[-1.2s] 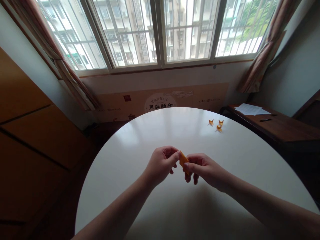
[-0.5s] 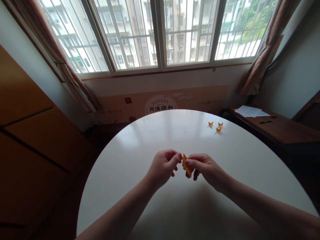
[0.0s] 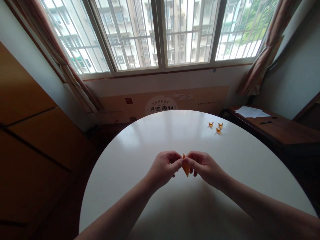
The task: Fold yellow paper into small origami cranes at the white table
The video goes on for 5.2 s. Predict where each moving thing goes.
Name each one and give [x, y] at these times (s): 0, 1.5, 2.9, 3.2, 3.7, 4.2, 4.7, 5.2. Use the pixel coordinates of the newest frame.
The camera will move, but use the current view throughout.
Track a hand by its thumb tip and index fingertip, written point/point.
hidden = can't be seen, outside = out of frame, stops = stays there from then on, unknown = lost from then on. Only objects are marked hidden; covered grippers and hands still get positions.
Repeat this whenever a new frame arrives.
partly folded yellow origami paper: [186, 165] [192, 159] [190, 159] [199, 146] [187, 162] [187, 161] stops
right hand: [184, 160]/[184, 167] [191, 150]/[194, 155] [190, 152]/[191, 158] [200, 140]/[200, 144] [186, 157]/[187, 161] [185, 161]/[188, 165] [187, 156]/[189, 162] [186, 157]/[186, 164]

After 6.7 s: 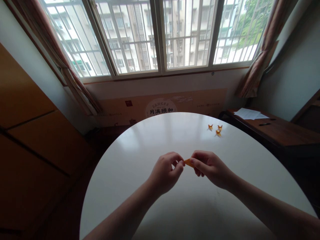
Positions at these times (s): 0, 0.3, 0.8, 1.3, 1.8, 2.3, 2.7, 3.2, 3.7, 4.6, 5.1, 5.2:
partly folded yellow origami paper: [190, 163] [188, 164] [190, 161] [188, 165] [186, 161] [187, 163] [186, 178] [188, 164] stops
left hand: [182, 164]/[185, 169] [179, 165]/[181, 171] [174, 156]/[177, 161] [184, 162]/[182, 169] [185, 157]/[177, 166] [185, 158]/[177, 166] [190, 166]/[183, 172] [181, 152]/[180, 159] [188, 161]/[186, 167] stops
right hand: [189, 160]/[192, 168] [188, 163]/[191, 171] [190, 158]/[193, 166] [187, 164]/[192, 172] [189, 160]/[193, 168] [194, 148]/[196, 158] [187, 175]/[189, 180] [188, 162]/[190, 168] [188, 161]/[190, 169] [187, 161]/[187, 165] stops

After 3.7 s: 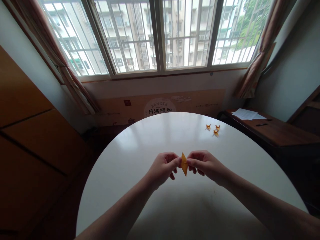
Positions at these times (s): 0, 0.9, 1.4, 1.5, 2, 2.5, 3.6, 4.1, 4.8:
right hand: [185, 161]/[187, 168] [184, 160]/[184, 164] [184, 162]/[185, 167] [184, 162]/[185, 166] [184, 161]/[184, 165] [184, 162]/[183, 165] [184, 165]/[181, 165] stops

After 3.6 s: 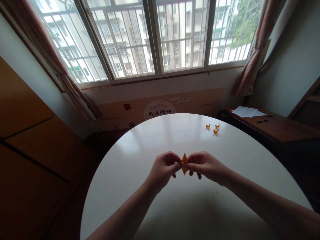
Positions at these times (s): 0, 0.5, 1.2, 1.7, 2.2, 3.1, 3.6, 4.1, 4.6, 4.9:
left hand: [186, 164]/[181, 164] [186, 163]/[184, 163] [186, 164]/[183, 164] [184, 164]/[184, 163] [183, 165]/[185, 163] [188, 165]/[187, 169] [186, 165]/[185, 167] [183, 159]/[184, 167] [187, 164]/[185, 167] [182, 161]/[181, 165]

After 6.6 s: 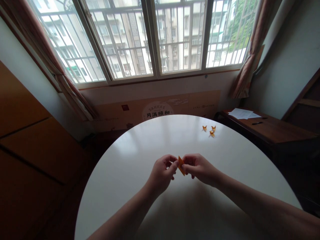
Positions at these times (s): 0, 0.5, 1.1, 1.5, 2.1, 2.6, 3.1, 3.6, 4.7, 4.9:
partly folded yellow origami paper: [182, 165] [181, 162] [177, 157] [179, 161] [180, 163] stops
right hand: [181, 167]/[180, 169] [180, 164]/[180, 165] [179, 163]/[178, 164] [179, 164]/[180, 168] [183, 162]/[184, 166] [185, 164]/[184, 164] [185, 163]/[183, 164] stops

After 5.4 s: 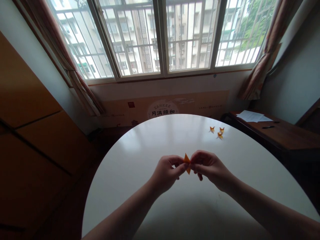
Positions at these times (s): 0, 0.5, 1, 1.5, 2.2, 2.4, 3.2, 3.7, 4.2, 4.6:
left hand: [189, 165]/[191, 167] [188, 163]/[191, 167] [189, 161]/[191, 165] [189, 160]/[188, 162] [187, 157]/[186, 161] [188, 157]/[187, 160] [190, 161]/[189, 164] [191, 162]/[189, 165] stops
right hand: [189, 167]/[190, 165] [189, 165]/[191, 163] [189, 163]/[191, 159] [188, 164]/[188, 164] [186, 167]/[186, 162] [188, 164]/[187, 164] [190, 160]/[187, 162] [190, 161]/[189, 166] [189, 161]/[189, 167] [188, 164]/[186, 166]

